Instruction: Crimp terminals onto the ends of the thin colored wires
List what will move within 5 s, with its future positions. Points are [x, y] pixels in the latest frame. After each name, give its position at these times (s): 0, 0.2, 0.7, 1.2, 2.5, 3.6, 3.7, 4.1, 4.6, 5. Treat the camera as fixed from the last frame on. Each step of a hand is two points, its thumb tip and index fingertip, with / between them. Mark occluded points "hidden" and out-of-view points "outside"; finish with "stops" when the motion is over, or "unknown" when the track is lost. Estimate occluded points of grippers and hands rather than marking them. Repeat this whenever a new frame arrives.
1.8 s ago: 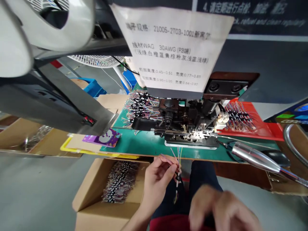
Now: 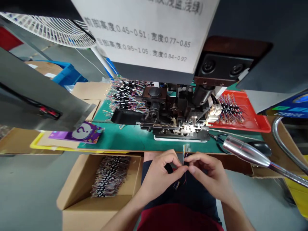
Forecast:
multicolored wire bundle with black sleeve: [184, 167] [187, 168] [184, 174] [184, 173] [179, 153] [180, 149] stops
left hand: [186, 166]/[180, 173] [186, 169]/[183, 175] [187, 168]/[183, 172] [188, 173]/[177, 177] [181, 146]/[179, 153] [182, 141]/[180, 148] stops
right hand: [190, 164]/[186, 163] [184, 164]/[186, 174] [191, 153]/[187, 154] [184, 160]/[180, 169] [183, 141]/[176, 142] [184, 134]/[176, 142] [183, 135]/[177, 143] [186, 131]/[180, 146] [184, 134]/[177, 142] [185, 135]/[176, 139]

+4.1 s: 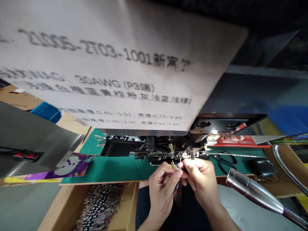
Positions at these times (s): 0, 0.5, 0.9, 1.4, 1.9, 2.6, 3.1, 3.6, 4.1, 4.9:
right hand: [184, 158]/[178, 175] [182, 161]/[175, 169] [183, 162]/[174, 165] [182, 164]/[175, 165] [185, 159]/[178, 172] [181, 162]/[175, 166] [183, 158]/[177, 172] [180, 164]/[176, 167] [183, 158]/[176, 170] [182, 159]/[177, 169]

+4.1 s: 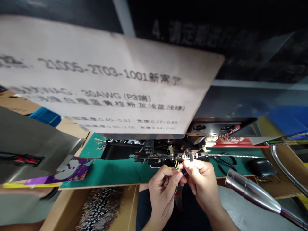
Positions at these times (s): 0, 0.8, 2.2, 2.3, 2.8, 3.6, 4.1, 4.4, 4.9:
left hand: [179, 169]/[178, 179] [180, 171]/[178, 182] [180, 171]/[179, 179] [181, 171]/[180, 179] [181, 171]/[179, 181] [178, 168]/[177, 173] [181, 171]/[179, 180] stops
right hand: [183, 160]/[176, 172] [182, 161]/[176, 171] [181, 164]/[178, 176] [181, 164]/[180, 180] [184, 164]/[181, 176] [183, 159]/[178, 173] [182, 163]/[177, 178] [185, 160]/[178, 174] [183, 161]/[177, 173]

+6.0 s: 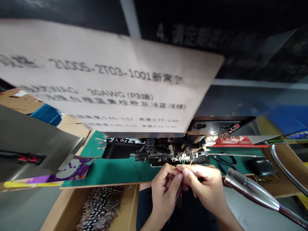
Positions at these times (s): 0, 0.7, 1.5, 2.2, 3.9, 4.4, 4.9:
left hand: [181, 171]/[180, 179] [177, 169]/[177, 175] [181, 169]/[180, 178] [182, 170]/[179, 176] [131, 151]/[125, 147] [118, 148]/[119, 144] [128, 180]/[127, 177]
right hand: [182, 169]/[175, 173] [185, 158]/[178, 172] [183, 162]/[178, 176] [184, 159]/[177, 170] unknown

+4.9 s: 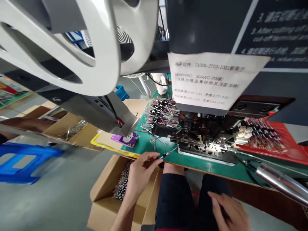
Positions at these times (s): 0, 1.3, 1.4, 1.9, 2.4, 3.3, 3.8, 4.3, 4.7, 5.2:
multicolored wire bundle with black sleeve: [164, 155] [203, 182] [204, 182] [202, 188] [204, 181] [205, 174] [206, 168] [207, 166] stops
left hand: [161, 157]/[160, 155] [204, 187]/[198, 190] [205, 187]/[199, 189] [203, 186]/[200, 187] [207, 185]/[198, 185] [207, 171]/[200, 175] [204, 161]/[201, 167] [205, 158]/[203, 163] stops
right hand: [211, 199]/[205, 196] [202, 184]/[200, 184] [203, 183]/[200, 186] [205, 183]/[200, 184] [205, 181]/[200, 176] [206, 167]/[199, 170] [208, 156]/[201, 164] [211, 151]/[203, 163] [210, 151]/[204, 164] [209, 153]/[202, 165]

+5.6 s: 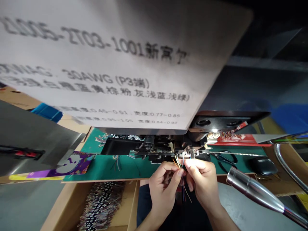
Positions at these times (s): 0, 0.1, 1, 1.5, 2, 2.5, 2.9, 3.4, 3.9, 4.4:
right hand: [185, 159]/[180, 178] [183, 161]/[177, 173] [185, 157]/[178, 168] [184, 160]/[178, 174] [185, 156]/[177, 168] [182, 161]/[177, 172] [184, 157]/[176, 169] [184, 158]/[183, 179] stops

